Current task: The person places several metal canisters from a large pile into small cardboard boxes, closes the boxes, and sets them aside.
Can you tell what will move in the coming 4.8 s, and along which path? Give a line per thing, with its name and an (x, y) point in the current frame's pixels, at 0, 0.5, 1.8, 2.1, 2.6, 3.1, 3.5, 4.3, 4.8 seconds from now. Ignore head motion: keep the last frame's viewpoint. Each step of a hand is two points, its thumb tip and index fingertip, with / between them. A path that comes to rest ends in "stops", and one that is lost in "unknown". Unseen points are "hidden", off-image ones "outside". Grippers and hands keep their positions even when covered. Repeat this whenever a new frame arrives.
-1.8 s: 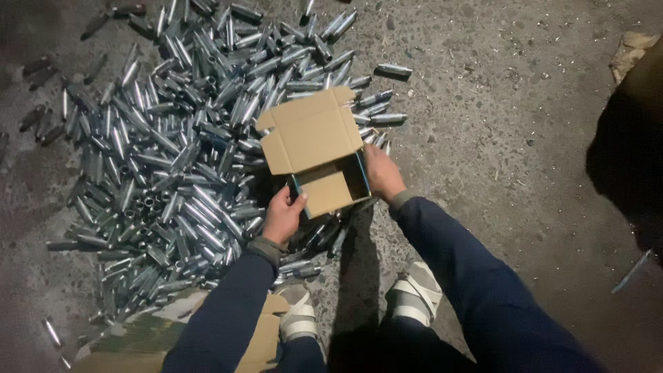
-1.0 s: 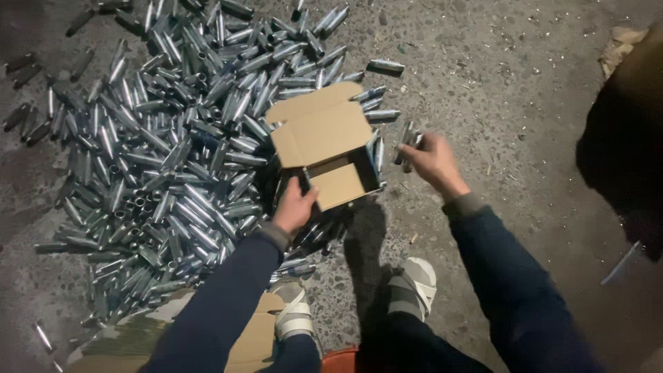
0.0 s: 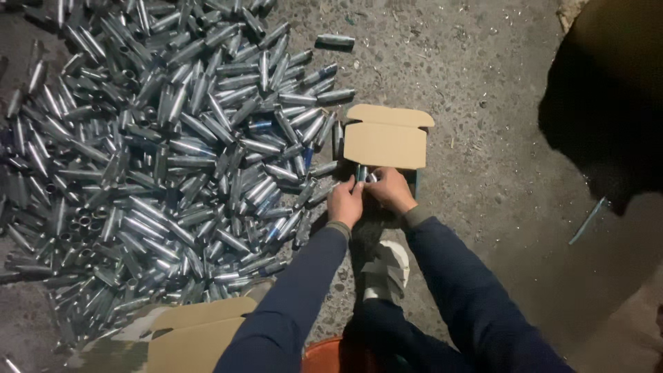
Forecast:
pair of silver metal canisters: hidden hidden (315, 181) (327, 191) (388, 183) (377, 183) (381, 182) (375, 185) (375, 185)
left hand: (359, 182)/(353, 177) (356, 190)/(350, 183) (309, 224)/(298, 207) (300, 231)/(296, 211) (314, 219)/(306, 203) (315, 209)/(309, 202) (317, 211)/(309, 204) (360, 220)/(346, 192) (306, 243)/(285, 209)
right hand: (358, 184)/(369, 180) (373, 185)/(382, 173) (317, 185)/(319, 176) (324, 202)/(328, 198) (384, 191)/(394, 190) (373, 186)/(386, 179) (390, 176)/(395, 171) (386, 181)/(393, 181) (397, 184)/(403, 184)

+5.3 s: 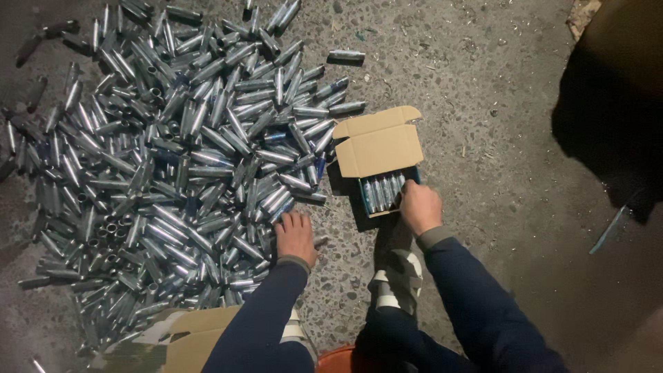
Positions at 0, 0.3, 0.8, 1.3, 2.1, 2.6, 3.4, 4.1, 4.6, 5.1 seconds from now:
handful of silver metal canisters: hidden hidden (304, 238) (307, 242) (336, 202) (338, 203) (341, 194) stops
blue-tinted metal canister: hidden hidden hidden hidden (345, 232) (347, 233) (366, 201) (370, 194) stops
left hand: (313, 247)/(301, 220) (306, 240)/(303, 223) (309, 224)/(305, 232) (310, 234)/(308, 234) (348, 213)/(344, 191) (356, 215)/(345, 200) (363, 197)/(354, 190) (363, 201)/(350, 188) (366, 206)/(353, 191) (367, 203)/(358, 190)
right hand: (408, 195)/(409, 193) (400, 196)/(406, 190) (391, 197)/(398, 193) (390, 197)/(393, 194) (352, 225)/(352, 202) (409, 191)/(426, 176) (363, 211)/(366, 199) (369, 207)/(380, 201) (374, 204)/(382, 198) (369, 217)/(373, 203)

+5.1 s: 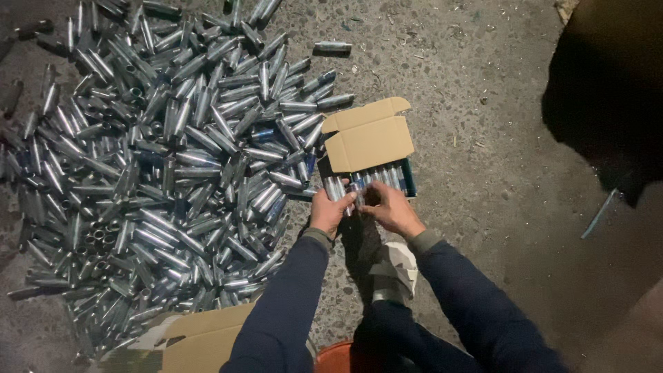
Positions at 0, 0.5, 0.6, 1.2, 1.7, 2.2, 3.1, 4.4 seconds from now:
handful of silver metal canisters: (337, 190) (340, 191) (341, 191) (346, 194) (350, 196) (351, 193) hidden hidden
silver and blue metal canisters: hidden hidden hidden hidden hidden hidden (285, 176) (294, 155)
left hand: (359, 196)/(349, 183) (349, 189)/(343, 185) (351, 189)/(347, 184) (360, 195)/(353, 186) (355, 194)/(353, 187) (355, 193)/(353, 184) (296, 195)/(297, 159) (299, 164)/(300, 143)
right hand: (361, 210)/(364, 196) (367, 194)/(377, 191) (370, 194)/(376, 190) (376, 186)/(384, 185) (380, 185)/(386, 182) (377, 186)/(383, 184) (387, 188)/(394, 186) (362, 189)/(363, 172)

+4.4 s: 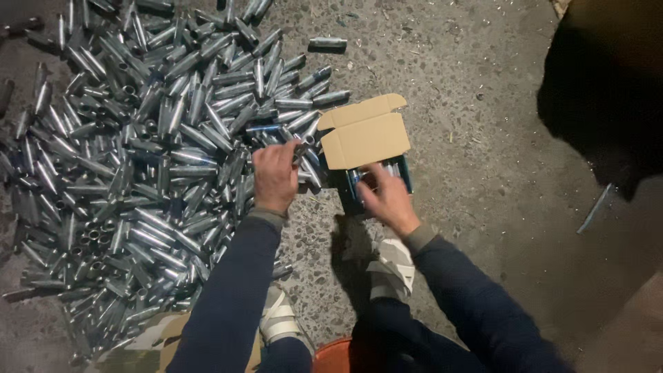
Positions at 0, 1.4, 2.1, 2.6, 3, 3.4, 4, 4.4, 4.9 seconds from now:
small teal cardboard box: (370, 159) (370, 159) (370, 159) (368, 162) (369, 160) (351, 175) (368, 179) (378, 185) (386, 185)
silver and blue metal canisters: (290, 152) (361, 193) (361, 190) (361, 190) (357, 188) (365, 199) (390, 192) (402, 172) (406, 172)
left hand: (296, 161)/(296, 140) (368, 184)/(357, 167) (357, 173)/(347, 170) (344, 169)/(325, 160) (335, 173)/(327, 165) (355, 213)/(338, 199) (336, 191)/(334, 143) (353, 208)/(340, 181) (376, 203)/(363, 170)
right hand: (359, 186)/(360, 170) (398, 191)/(397, 183) (403, 183)/(409, 175) (410, 145)/(417, 149) (353, 205)/(399, 162) (383, 173)/(389, 139) (432, 204)/(435, 193) (408, 207)/(426, 192) (402, 208)/(407, 216)

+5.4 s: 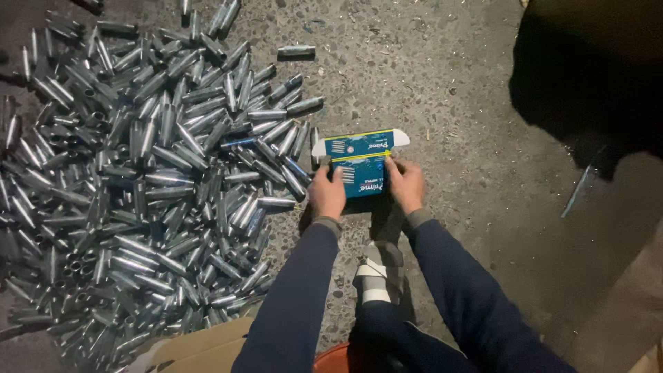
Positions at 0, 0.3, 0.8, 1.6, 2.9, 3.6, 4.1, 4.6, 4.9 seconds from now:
small teal cardboard box: (360, 171) (364, 182) (359, 182) (365, 174) (360, 169) (363, 157) (361, 162) stops
left hand: (338, 167)/(328, 169) (345, 179)/(328, 176) (345, 195)/(334, 163) (332, 179)/(314, 168) (330, 172)/(315, 154) (333, 167)/(325, 146) (333, 168)/(329, 150) (338, 165)/(333, 161) (339, 152)/(334, 150)
right hand: (387, 158)/(389, 162) (371, 176)/(385, 169) (389, 194)/(389, 168) (391, 181)/(399, 172) (386, 168)/(402, 157) (409, 150)/(390, 133) (401, 154)/(386, 142) (395, 146)/(385, 152) (394, 128)/(382, 139)

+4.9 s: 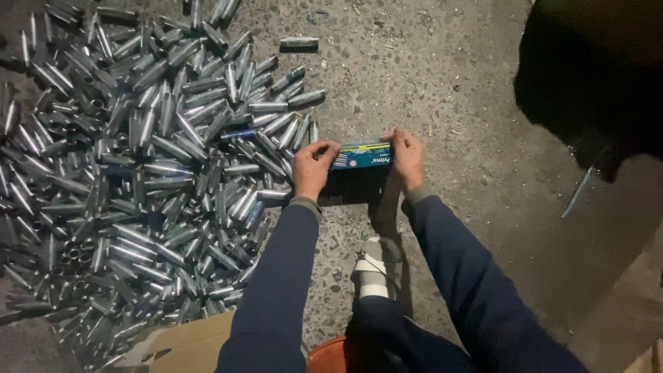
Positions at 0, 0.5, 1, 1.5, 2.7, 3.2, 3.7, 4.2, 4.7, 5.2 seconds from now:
small teal cardboard box: (363, 156) (362, 149) (372, 160) (550, 189) (555, 203) (555, 203) (555, 203) (555, 203) (555, 203) hidden
flat teal and brown box blank: (189, 347) (189, 347) (189, 347) (189, 347) (173, 267) (271, 194) (294, 248) (277, 187) (292, 197) (287, 230)
left hand: (340, 146)/(335, 144) (342, 155)/(334, 137) (365, 147)/(353, 144) (264, 202)/(261, 192) (74, 330)/(73, 256) (263, 235)/(273, 236) (286, 232)/(303, 215) (251, 240)/(235, 189) (251, 229)/(238, 243) (246, 215)/(230, 208)
right hand: (397, 123)/(384, 134) (382, 135)/(394, 115) (385, 157)/(371, 132) (553, 210)/(571, 175) (340, 211)/(330, 178) (314, 217)/(283, 177) (291, 235)/(273, 226) (336, 195)/(334, 159) (347, 186)/(347, 156) (318, 213)/(316, 201)

